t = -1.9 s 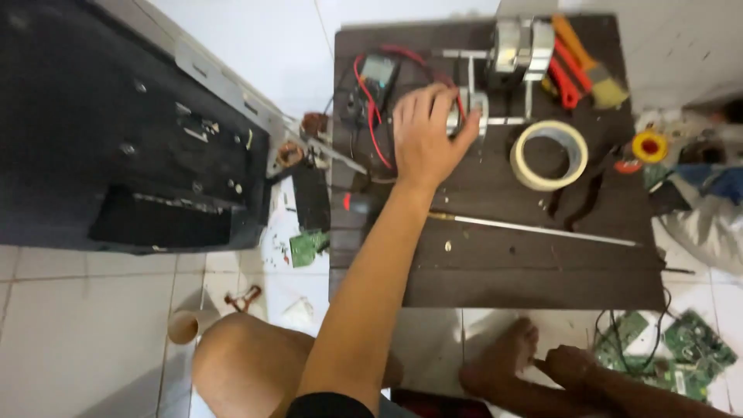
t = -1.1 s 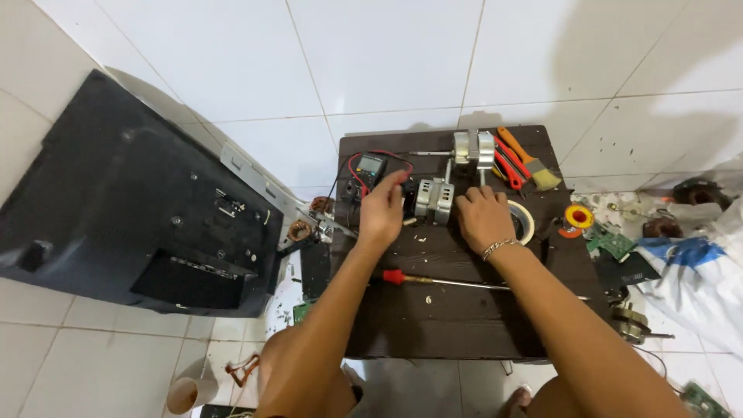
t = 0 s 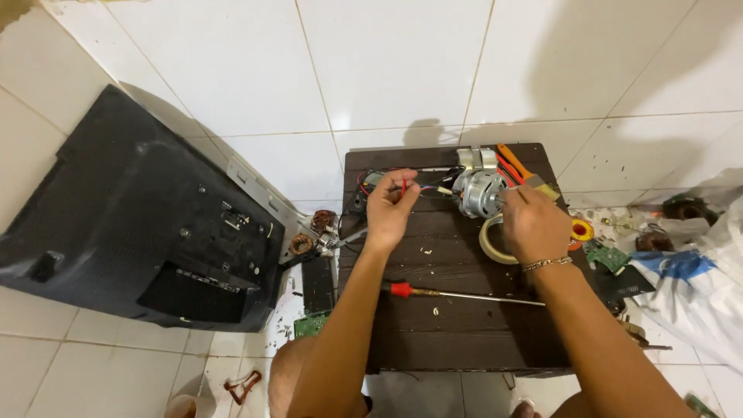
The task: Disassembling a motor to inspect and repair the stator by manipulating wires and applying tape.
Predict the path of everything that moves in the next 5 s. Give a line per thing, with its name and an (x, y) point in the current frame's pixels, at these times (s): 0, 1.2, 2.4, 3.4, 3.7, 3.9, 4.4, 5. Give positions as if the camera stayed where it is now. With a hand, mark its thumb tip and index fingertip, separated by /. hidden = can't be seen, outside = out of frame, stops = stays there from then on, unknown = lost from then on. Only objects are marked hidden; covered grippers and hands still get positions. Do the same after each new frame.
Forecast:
silver fan motor with black gearbox: (478, 193) (495, 172) (452, 200) (473, 211) (453, 208) (456, 214) (463, 211) (343, 164)
long screwdriver with red and black handle: (447, 295) (447, 295) (447, 295) (447, 295) (447, 295) (447, 295) (447, 295) (464, 295)
red multimeter test lead: (389, 185) (377, 208) stops
left hand: (414, 188)/(412, 174) (436, 176)/(422, 174) (435, 197)/(442, 187) (468, 251)/(460, 178) (471, 238)/(437, 186) (477, 261)/(439, 184) (469, 249)/(444, 179) (366, 188)/(321, 150)
right hand: (507, 202)/(511, 205) (523, 195)/(527, 193) (491, 208)/(488, 226) (474, 203)/(484, 192) (450, 204)/(466, 206) (458, 203)/(469, 200) (457, 224)/(476, 179) (378, 306)/(370, 275)

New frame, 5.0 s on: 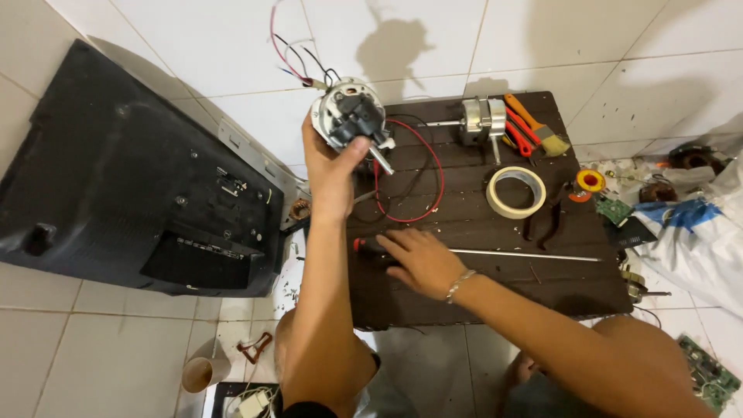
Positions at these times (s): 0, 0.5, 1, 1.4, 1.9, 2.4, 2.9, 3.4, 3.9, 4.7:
silver fan motor with black gearbox: (349, 116) (328, 116) (470, 176) (464, 186) (468, 191) (457, 191) (452, 182) (453, 176) stops
long screwdriver with red and black handle: (476, 252) (543, 140) outside (594, 289) (581, 303) (580, 292) (597, 266) (609, 227) (618, 189) (614, 158)
left hand: (376, 142)/(323, 102) (306, 133)/(322, 104) (485, 198)/(456, 147) (474, 196)/(459, 155) (471, 167)/(468, 159) (448, 162)/(453, 156) (439, 158)/(445, 151) (439, 152)/(443, 145) (435, 155)/(438, 147) (431, 154)/(435, 153)
right hand: (389, 266)/(379, 235) (531, 190)/(538, 150) outside (673, 378)/(693, 373) (660, 393)/(663, 364) (674, 380)/(669, 337) (702, 361)/(694, 324) (719, 250)/(701, 299) (706, 212)/(694, 191) (639, 161)/(646, 152)

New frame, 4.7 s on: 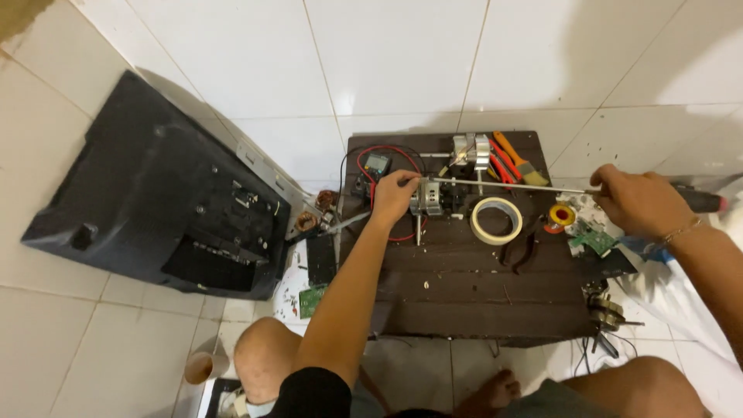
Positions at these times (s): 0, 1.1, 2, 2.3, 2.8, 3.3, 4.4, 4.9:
long screwdriver with red and black handle: (569, 190) (561, 174) (573, 171) (579, 173) (597, 181) (588, 204) (603, 200) (608, 199)
left hand: (416, 178)/(420, 177) (414, 179)/(419, 178) (418, 175)/(419, 177) (424, 170)/(422, 172) (440, 169)/(444, 169) (441, 165)/(448, 165) (447, 156)/(447, 155) (406, 134)/(402, 131)
right hand: (592, 194)/(600, 187) (554, 177)/(559, 177) (537, 177)/(543, 177) (551, 177)/(556, 176) (568, 182)/(572, 179) (572, 204)/(578, 200) (601, 208)/(607, 204) (605, 208)/(612, 204)

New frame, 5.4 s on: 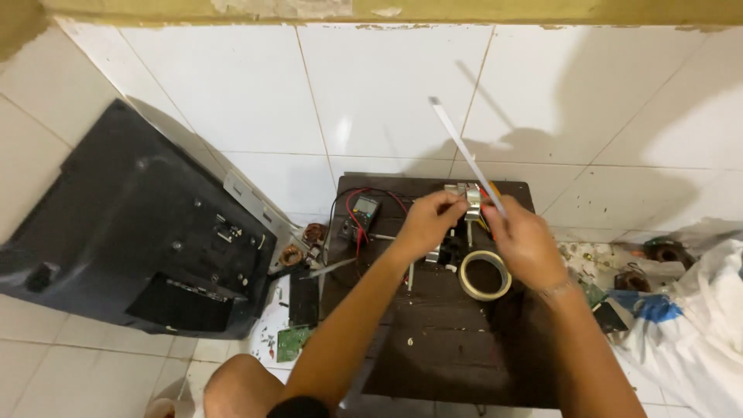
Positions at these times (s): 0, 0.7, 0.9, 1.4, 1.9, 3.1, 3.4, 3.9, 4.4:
long screwdriver with red and black handle: (497, 203) (505, 223) (499, 222) (486, 227) (472, 221) (486, 218) (483, 216) (537, 233) (529, 276)
motor housing bolt: (474, 208) (447, 226) (451, 227) (450, 226) (448, 223) (460, 227) (459, 228) hidden hidden
left hand: (465, 202)/(466, 203) (435, 216)/(442, 221) (439, 216)/(446, 222) (444, 219)/(446, 223) (448, 227)/(443, 217) (457, 232)/(455, 211) (460, 235)/(462, 219) (415, 178)/(417, 173) (411, 181)/(402, 180)
right hand: (493, 209)/(493, 205) (457, 240)/(459, 227) (452, 240)/(456, 227) (455, 233)/(455, 224) (453, 229)/(454, 225) (474, 222)/(465, 245) (473, 219)/(465, 241) (512, 254)/(504, 261) (523, 313)/(518, 295)

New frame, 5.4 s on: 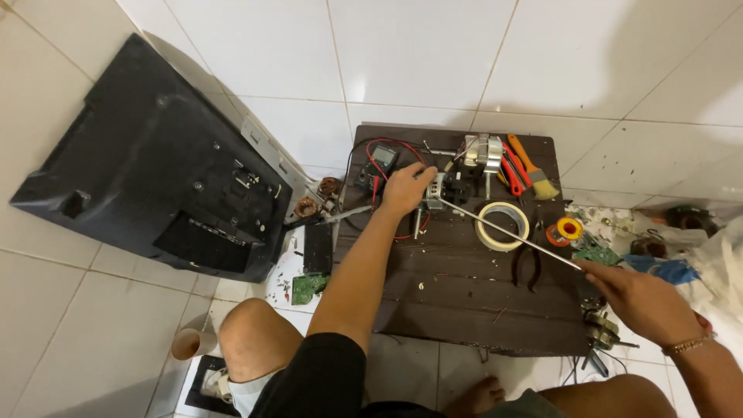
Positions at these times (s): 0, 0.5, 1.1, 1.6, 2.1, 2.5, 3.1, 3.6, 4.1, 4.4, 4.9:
long screwdriver with red and black handle: (571, 265) (570, 258) (580, 249) (592, 197) (589, 202) (576, 219) (576, 221) (576, 224) (576, 224) (576, 233) (588, 237)
left hand: (433, 168)/(426, 173) (435, 165)/(429, 171) (435, 166)/(430, 175) (434, 165)/(430, 175) (442, 163)/(431, 165) (421, 180)/(424, 172) (426, 198)/(429, 192) (426, 196)/(431, 192) (427, 197)/(431, 192) stops
right hand: (589, 282)/(574, 261) (590, 274)/(577, 255) (601, 263)/(587, 245) (618, 221)/(596, 192) (600, 212)/(602, 210) (573, 226)/(575, 217) (568, 225)/(571, 224) (552, 226)/(558, 223) (532, 220)/(537, 215) (530, 227)/(531, 219) (541, 230)/(546, 223)

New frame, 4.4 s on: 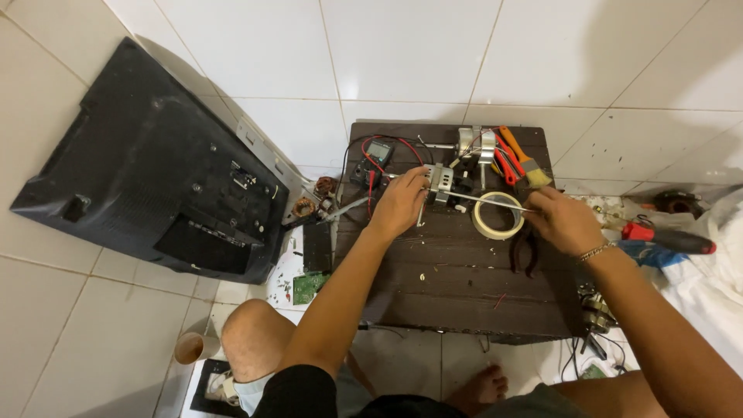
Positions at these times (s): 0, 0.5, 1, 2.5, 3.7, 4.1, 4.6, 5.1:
long screwdriver with red and black handle: (571, 219) (583, 223) (566, 231) (499, 194) (495, 192) (496, 195) (493, 198) (488, 192)
left hand: (427, 191)/(428, 187) (431, 193)/(428, 192) (443, 194)/(446, 194) (457, 181)/(462, 178) (454, 184)/(460, 180) (458, 190)/(457, 183) stops
right hand: (526, 216)/(527, 208) (537, 218)/(542, 212) (531, 215)/(535, 208) (475, 190)/(475, 186) (475, 189)/(476, 187) (477, 193)/(477, 191) (473, 197)/(472, 196) (473, 188)/(476, 204)

